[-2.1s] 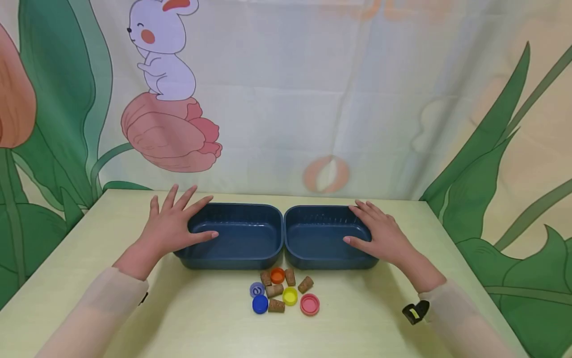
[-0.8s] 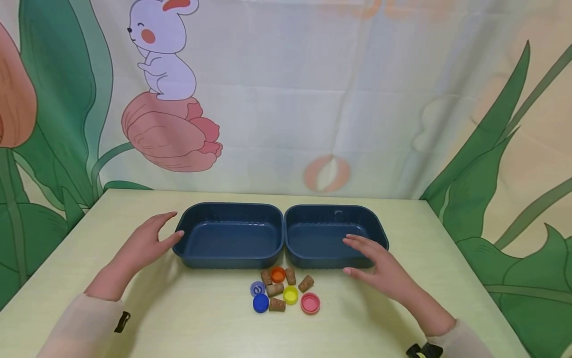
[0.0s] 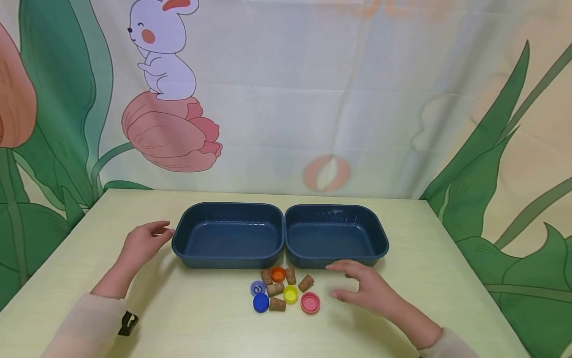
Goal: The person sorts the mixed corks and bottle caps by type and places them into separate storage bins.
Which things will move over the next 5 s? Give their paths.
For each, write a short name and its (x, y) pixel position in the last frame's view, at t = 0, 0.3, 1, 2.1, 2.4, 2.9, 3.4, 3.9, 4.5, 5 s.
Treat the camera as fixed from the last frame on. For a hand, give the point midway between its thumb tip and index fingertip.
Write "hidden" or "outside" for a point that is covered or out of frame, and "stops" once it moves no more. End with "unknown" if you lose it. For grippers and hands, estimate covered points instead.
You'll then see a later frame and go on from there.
pink bottle cap: (310, 303) (310, 303) (310, 303) (310, 303) (310, 303) (310, 303) (310, 302) (311, 302) (313, 293) (317, 273)
right hand: (318, 269) (313, 275) (305, 285) (303, 288) (303, 288) (303, 288) (303, 289) (303, 290) (304, 281) (309, 263)

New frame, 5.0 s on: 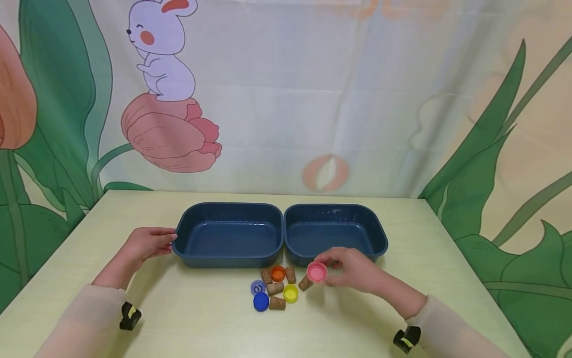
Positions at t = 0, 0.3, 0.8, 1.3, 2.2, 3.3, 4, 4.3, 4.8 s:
pink bottle cap: (316, 271) (318, 263) (319, 253) (321, 243) (322, 225) (319, 212) (316, 205) stops
right hand: (309, 262) (310, 254) (310, 246) (312, 237) (314, 221) (310, 210) (307, 202) stops

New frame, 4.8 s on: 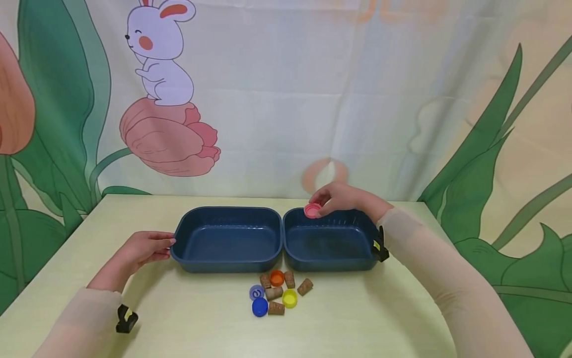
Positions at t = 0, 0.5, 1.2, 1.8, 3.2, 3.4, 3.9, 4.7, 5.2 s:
pink bottle cap: (313, 211) (310, 212) (308, 219) (304, 225) (304, 235) stops
right hand: (304, 207) (301, 208) (299, 213) (296, 220) (295, 228) (295, 228) (296, 230) stops

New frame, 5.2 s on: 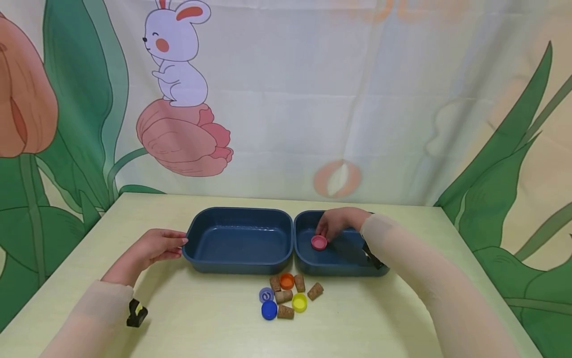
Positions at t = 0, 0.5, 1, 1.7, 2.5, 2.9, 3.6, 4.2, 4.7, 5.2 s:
right hand: (312, 231) (317, 216) (329, 205) (335, 216) (330, 249) (327, 259) (319, 274) (309, 275) stops

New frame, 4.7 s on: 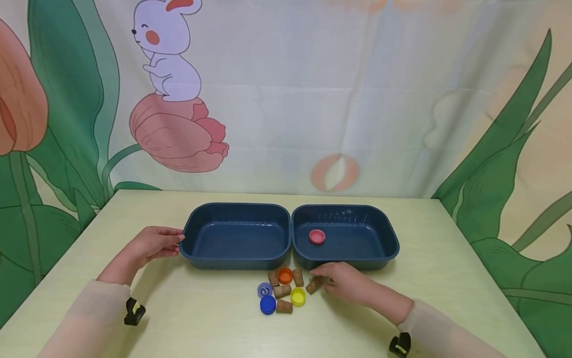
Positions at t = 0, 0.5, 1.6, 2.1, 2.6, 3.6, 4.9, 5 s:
brown cork: (314, 285) (313, 284) (319, 289) (328, 272) (317, 270) (289, 235) (266, 199) (264, 199)
right hand: (307, 269) (306, 269) (310, 273) (319, 261) (311, 259) (286, 228) (266, 196) (265, 196)

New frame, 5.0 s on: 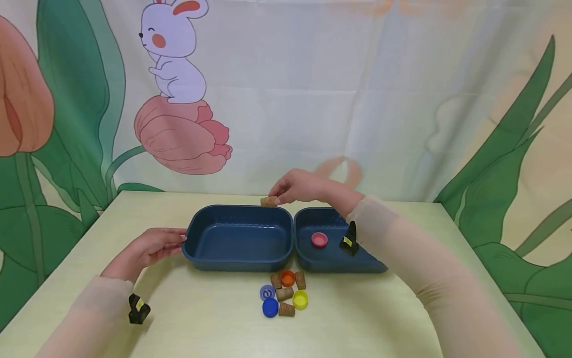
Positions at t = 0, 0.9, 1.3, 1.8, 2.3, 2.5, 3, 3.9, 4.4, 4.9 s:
brown cork: (268, 201) (249, 197) (240, 204) (234, 209) (231, 213) (229, 218) (230, 225) (232, 235) (231, 239) (233, 245)
right hand: (268, 198) (250, 193) (241, 200) (236, 205) (234, 208) (231, 212) (232, 219) (233, 225) (233, 230) (234, 236)

